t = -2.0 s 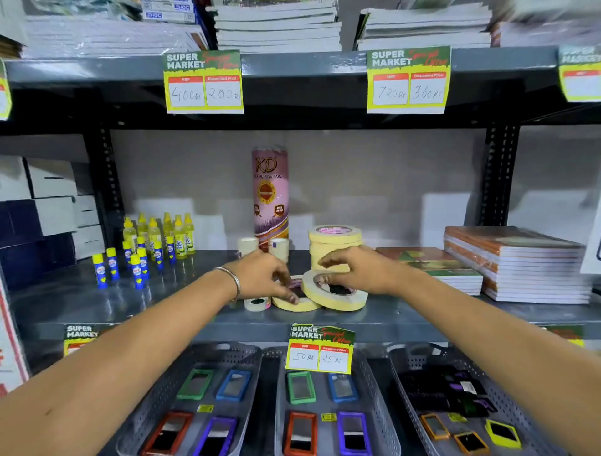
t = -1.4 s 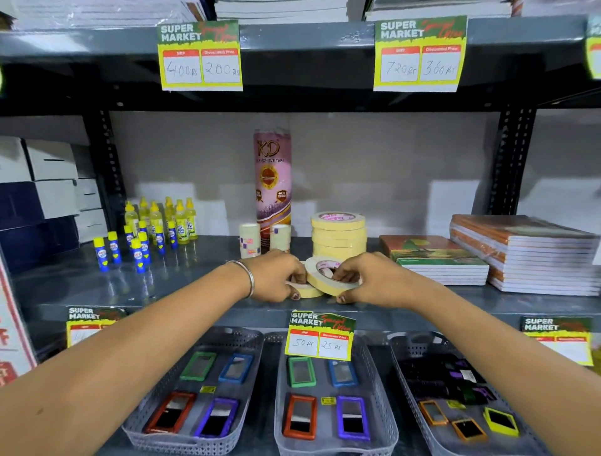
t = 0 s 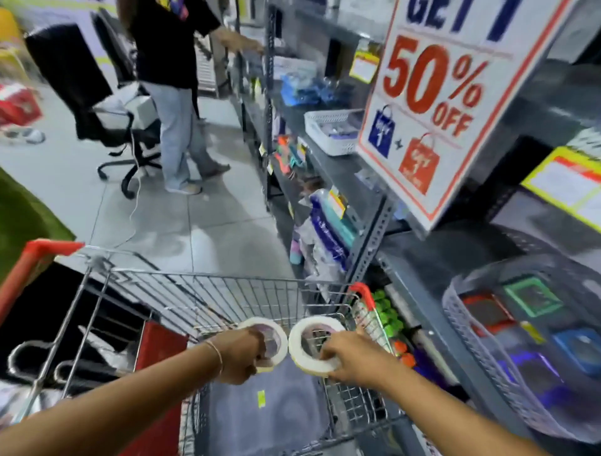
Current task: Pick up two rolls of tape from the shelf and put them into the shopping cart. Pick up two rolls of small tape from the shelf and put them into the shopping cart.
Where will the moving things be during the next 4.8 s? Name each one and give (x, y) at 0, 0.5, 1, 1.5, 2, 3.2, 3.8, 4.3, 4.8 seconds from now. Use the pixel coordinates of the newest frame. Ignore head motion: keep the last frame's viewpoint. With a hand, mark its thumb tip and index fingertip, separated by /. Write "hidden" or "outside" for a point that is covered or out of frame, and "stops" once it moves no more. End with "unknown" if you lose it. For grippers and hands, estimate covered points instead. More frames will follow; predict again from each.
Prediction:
large cream masking tape roll: (262, 344) (248, 403) (249, 415) hidden hidden hidden hidden (249, 414) (249, 414)
large cream masking tape roll: (317, 345) (300, 386) (290, 404) hidden hidden hidden (293, 403) stops
small white tape roll: hidden hidden hidden hidden hidden hidden (469, 136) (242, 300) (230, 361)
small white tape roll: hidden hidden hidden hidden hidden hidden outside (276, 304) (250, 364)
left hand: (249, 369)/(254, 360) (235, 431)/(245, 420) (254, 419)/(259, 412) (307, 335)/(313, 320) outside unknown
right hand: (329, 372)/(322, 360) (317, 396)/(310, 392) (313, 405)/(307, 405) (329, 347)/(324, 318) outside unknown

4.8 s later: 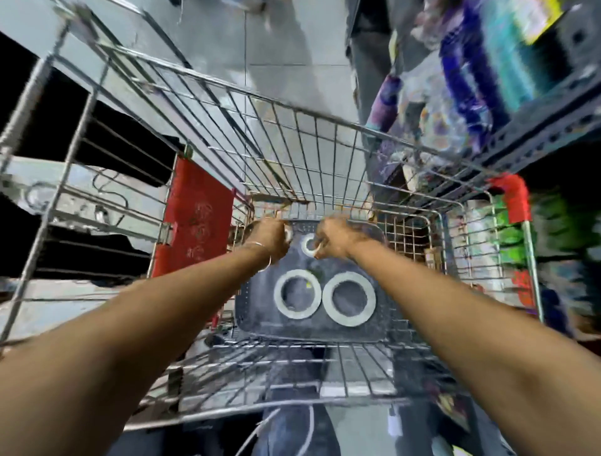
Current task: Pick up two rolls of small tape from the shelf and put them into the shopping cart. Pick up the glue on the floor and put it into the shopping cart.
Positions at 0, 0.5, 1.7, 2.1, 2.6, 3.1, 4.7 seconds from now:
small white tape roll: (285, 233) (271, 250) hidden hidden hidden hidden hidden
small white tape roll: (311, 244) (293, 255) hidden hidden hidden hidden hidden
left hand: (285, 240)/(280, 246) (271, 252)/(264, 260) unknown
right hand: (318, 256)/(319, 251) (299, 248)/(300, 249) unknown

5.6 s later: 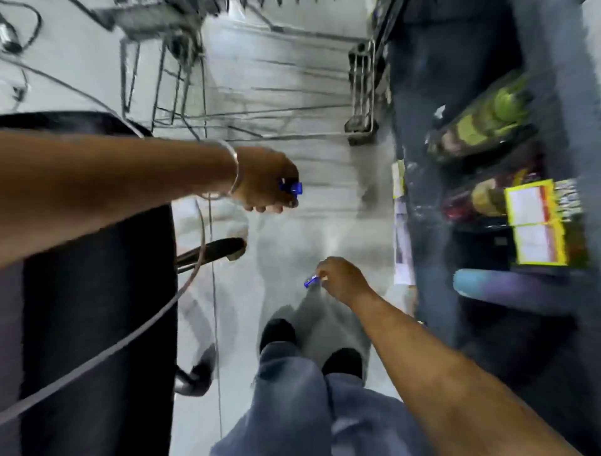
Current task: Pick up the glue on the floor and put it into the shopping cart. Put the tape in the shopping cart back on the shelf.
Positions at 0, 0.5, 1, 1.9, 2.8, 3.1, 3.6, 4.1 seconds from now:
blue glue stick with yellow cap: (291, 188) (306, 213) (260, 106) hidden outside outside outside outside
blue glue stick with yellow cap: (313, 280) (307, 283) (332, 174) hidden outside outside outside outside
left hand: (297, 203)/(294, 203) (304, 222)/(300, 226) (269, 127)/(248, 97) unknown
right hand: (327, 287)/(322, 285) (313, 280)/(316, 277) (334, 193)/(327, 180) unknown

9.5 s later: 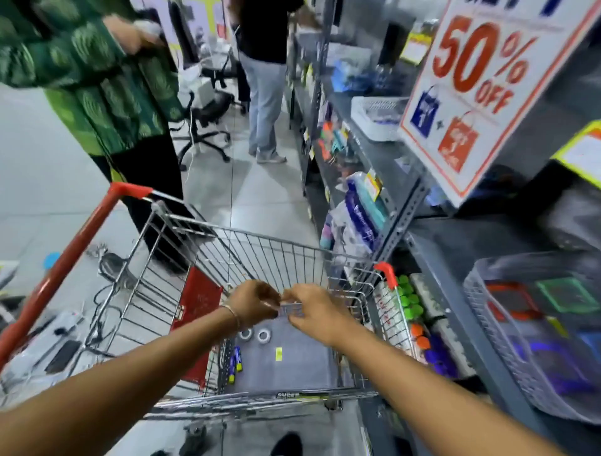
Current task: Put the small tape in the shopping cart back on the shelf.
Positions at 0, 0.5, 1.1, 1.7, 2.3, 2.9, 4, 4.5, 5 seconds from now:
small white tape roll: (245, 333) hidden hidden (267, 298) (455, 143) hidden outside outside outside
small white tape roll: (264, 335) (259, 332) (260, 333) (287, 303) (485, 179) hidden hidden hidden hidden
left hand: (275, 313)/(279, 305) (253, 328)/(253, 328) (251, 333)/(248, 326) (268, 309)/(266, 296) (473, 171)/(452, 138) unknown
right hand: (292, 316)/(281, 302) (267, 337)/(262, 332) (270, 340)/(259, 334) (294, 310)/(288, 299) (476, 200)/(485, 152) unknown

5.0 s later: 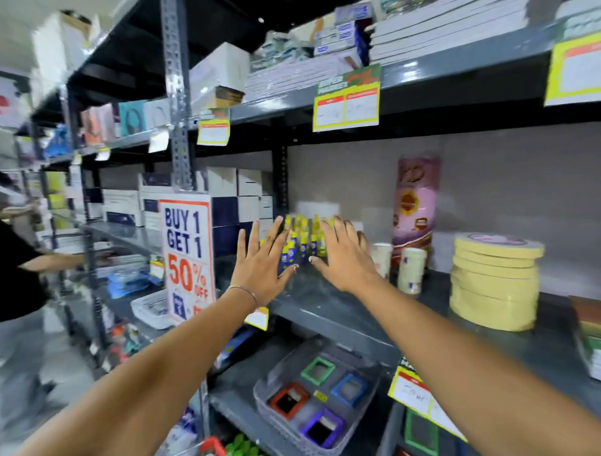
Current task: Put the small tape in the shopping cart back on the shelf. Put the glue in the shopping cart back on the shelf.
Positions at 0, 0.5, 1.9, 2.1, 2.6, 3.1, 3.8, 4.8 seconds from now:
blue glue stick with yellow cap: hidden hidden hidden hidden outside outside (177, 314) (248, 244)
blue glue stick with yellow cap: outside outside outside outside outside outside (221, 334) (279, 255)
left hand: (296, 267)/(286, 229) (39, 381)/(6, 328) outside outside outside outside (182, 316)/(183, 314) (253, 254)/(252, 251)
right hand: (313, 258)/(326, 221) (201, 321)/(214, 274) outside outside outside outside (219, 335)/(222, 319) (268, 263)/(283, 266)

